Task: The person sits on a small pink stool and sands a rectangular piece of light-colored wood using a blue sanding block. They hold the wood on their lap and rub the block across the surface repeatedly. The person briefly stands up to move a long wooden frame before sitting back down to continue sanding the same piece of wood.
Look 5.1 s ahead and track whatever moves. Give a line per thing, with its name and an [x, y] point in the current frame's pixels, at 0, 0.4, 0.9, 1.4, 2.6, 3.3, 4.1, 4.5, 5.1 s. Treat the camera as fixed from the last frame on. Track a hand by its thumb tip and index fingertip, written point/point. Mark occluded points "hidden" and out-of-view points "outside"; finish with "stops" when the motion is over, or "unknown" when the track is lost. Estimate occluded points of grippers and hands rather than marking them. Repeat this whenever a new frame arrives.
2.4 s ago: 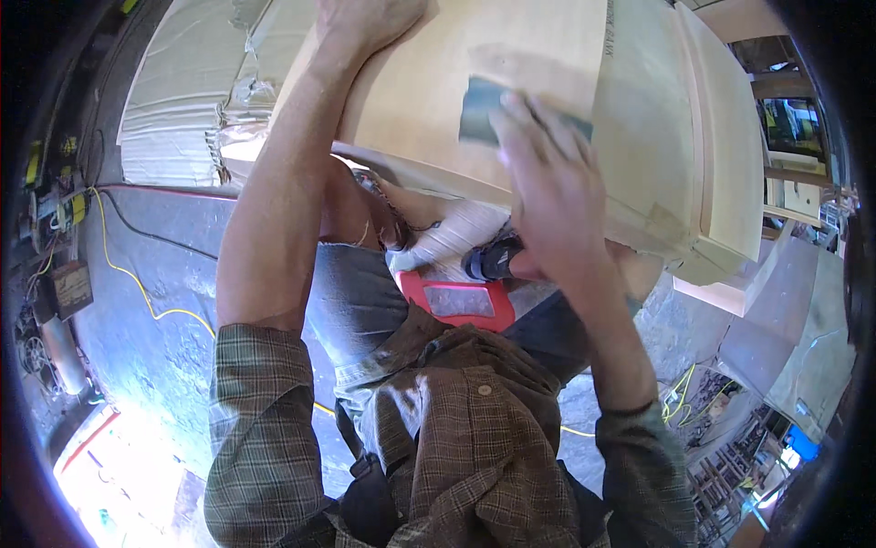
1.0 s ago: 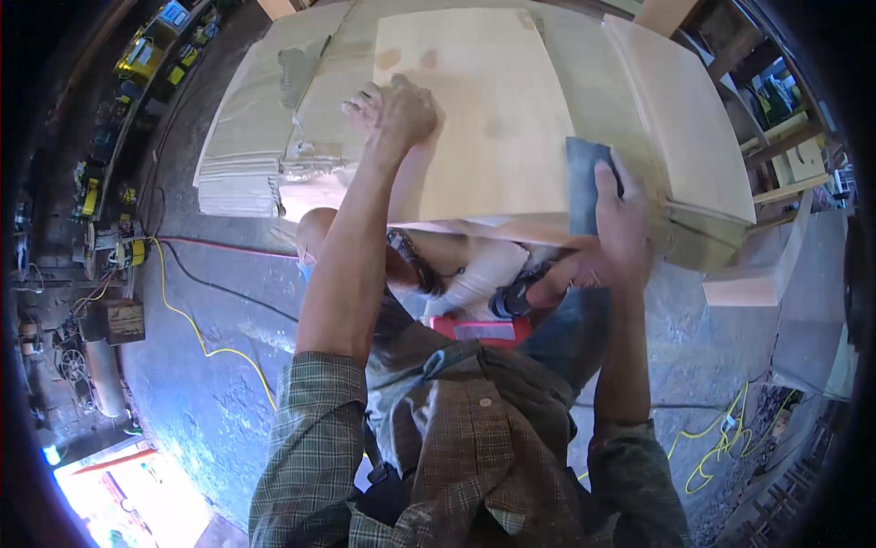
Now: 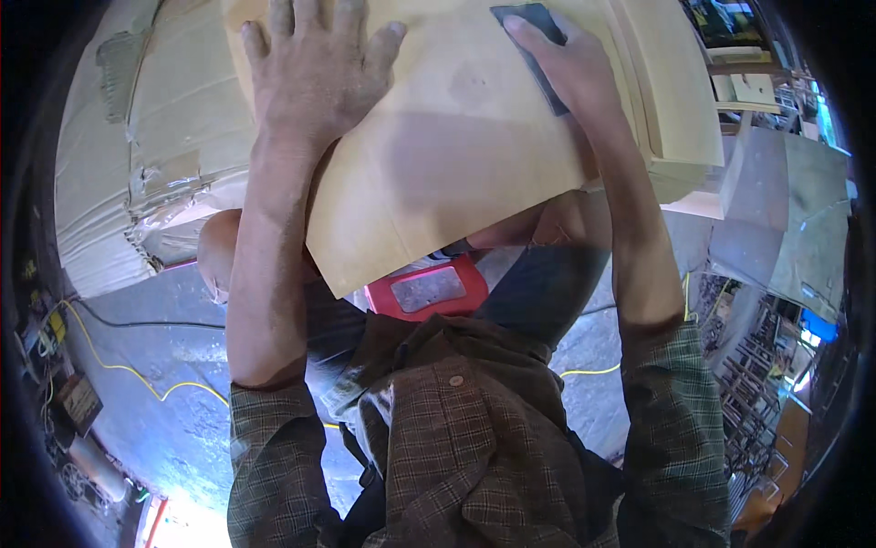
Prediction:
light wooden panel with brown patches: [418, 96] [428, 103] [432, 89] [422, 88] [395, 86] [411, 79] [405, 89] [398, 92] [411, 84]
blue sanding block: [538, 55] [553, 55] [537, 41] [533, 33] [574, 139] [576, 164] [485, 34] [505, 68] [480, 28]
right hand: [518, 39]/[536, 34] [524, 41]/[538, 40] [524, 19]/[535, 35] [517, 20]/[542, 29] [559, 114]/[593, 89] [545, 139]/[582, 104] outside [477, 37]/[505, 2] outside

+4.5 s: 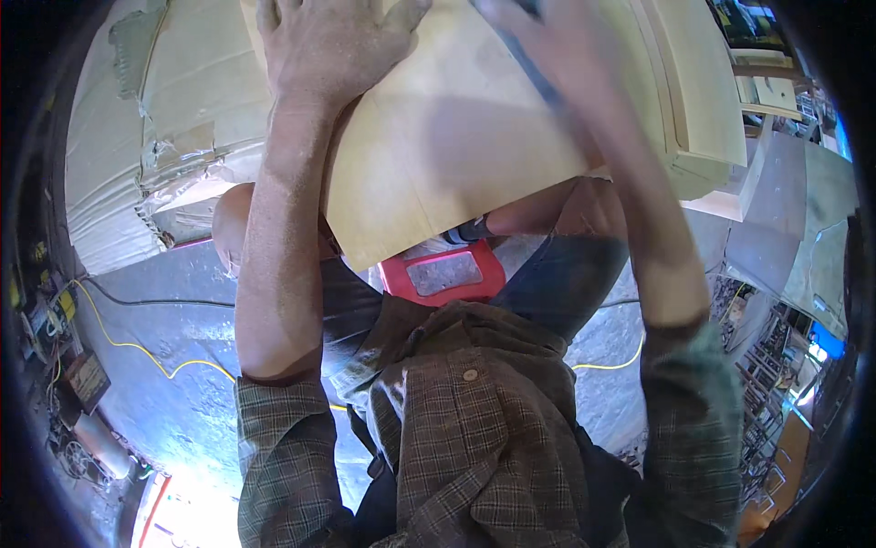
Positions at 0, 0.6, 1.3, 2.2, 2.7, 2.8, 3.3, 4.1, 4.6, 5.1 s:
light wooden panel with brown patches: [418, 68] [431, 61] [432, 55] [416, 64] [419, 65] [399, 62] [419, 67] [414, 54] stops
blue sanding block: [527, 48] [501, 7] outside [531, 84] [514, 38] [487, 24] [542, 97] [502, 14] [502, 17] [509, 20]
left hand: [414, 4]/outside [415, 7]/outside [420, 5]/outside outside outside outside outside outside outside outside
right hand: [498, 16]/outside outside outside [490, 56]/[524, 7] [459, 12]/outside outside [487, 60]/[522, 20] outside outside outside

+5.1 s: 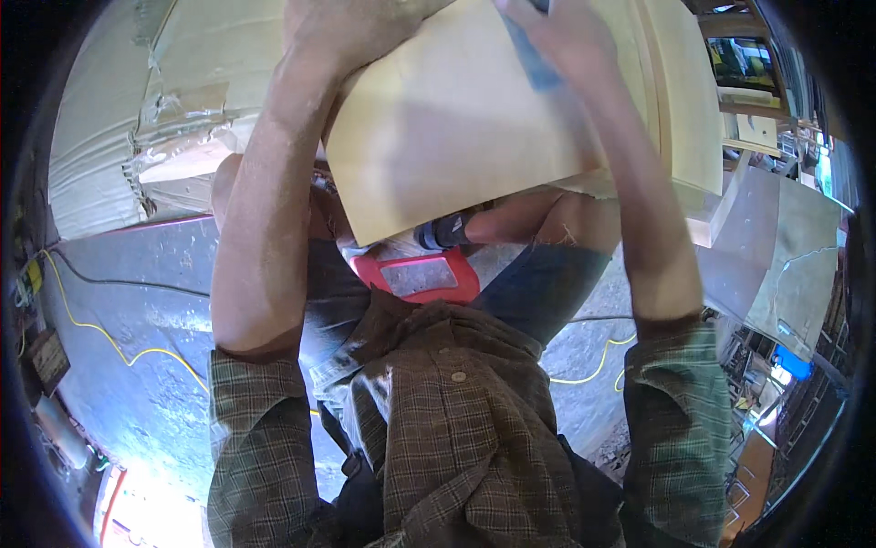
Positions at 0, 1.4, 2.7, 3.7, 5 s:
light wooden panel with brown patches: [438, 55] [440, 58] [431, 49] [434, 52] [451, 27]
blue sanding block: [534, 38] [545, 81] [502, 21] [645, 259] [644, 25]
right hand: [506, 10]/[530, 5] [519, 46]/[553, 24] outside [654, 235]/[668, 217] [708, 44]/[694, 37]

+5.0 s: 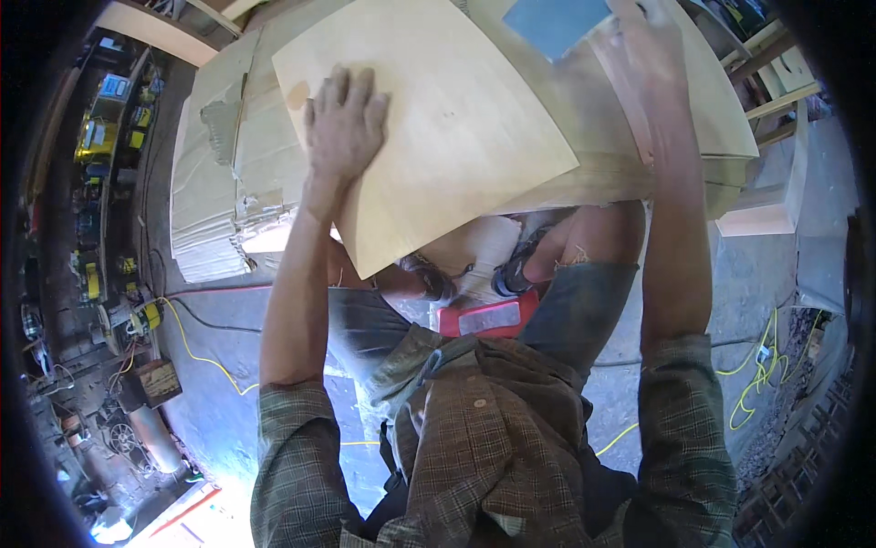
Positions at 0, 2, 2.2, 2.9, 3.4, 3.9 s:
light wooden panel with brown patches: [418, 110] [392, 130] [390, 128] [385, 124] [373, 109] [359, 109]
blue sanding block: [557, 19] [478, 135] [457, 75] [474, 173] [470, 148] [419, 142]
left hand: [391, 102]/[374, 73] [433, 217]/[446, 159] [437, 211]/[444, 156] [424, 208]/[422, 159] [416, 197]/[420, 149] [367, 163]/[352, 129]
right hand: outside [481, 157]/[454, 133] [473, 106]/[449, 86] [472, 197]/[447, 161] [493, 181]/[449, 145] [411, 174]/[400, 137]

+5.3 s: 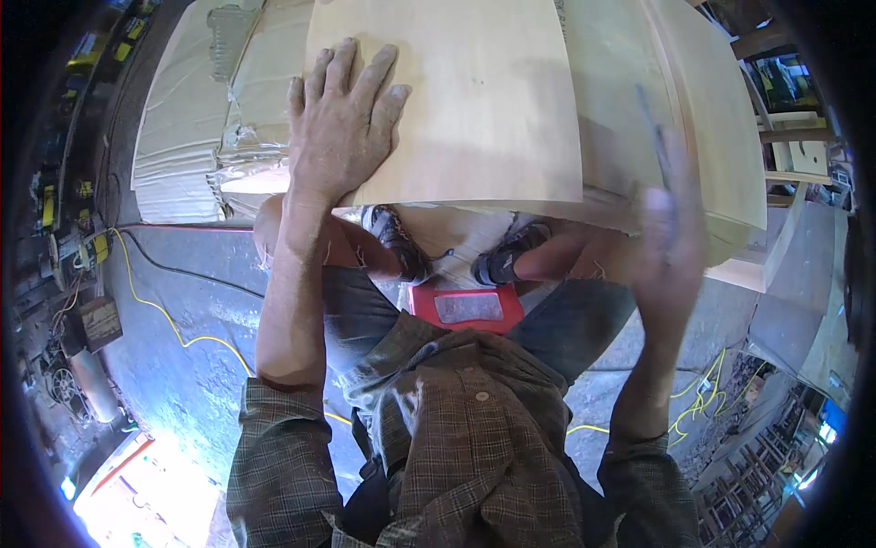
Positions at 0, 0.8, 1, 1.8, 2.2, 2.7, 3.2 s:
light wooden panel with brown patches: [438, 68] [435, 34] [428, 37] [440, 63] [440, 74] stops
blue sanding block: [661, 164] [510, 47] [514, 17] [557, 29] outside outside outside
left hand: [397, 94]/[388, 51] [400, 104]/[389, 58] [403, 102]/[391, 56] [495, 9]/outside [503, 7]/outside stops
right hand: [623, 201]/[631, 144] [477, 77]/[489, 35] [483, 41]/[494, 11] [552, 53]/[536, 13] [564, 1]/outside [575, 8]/outside outside

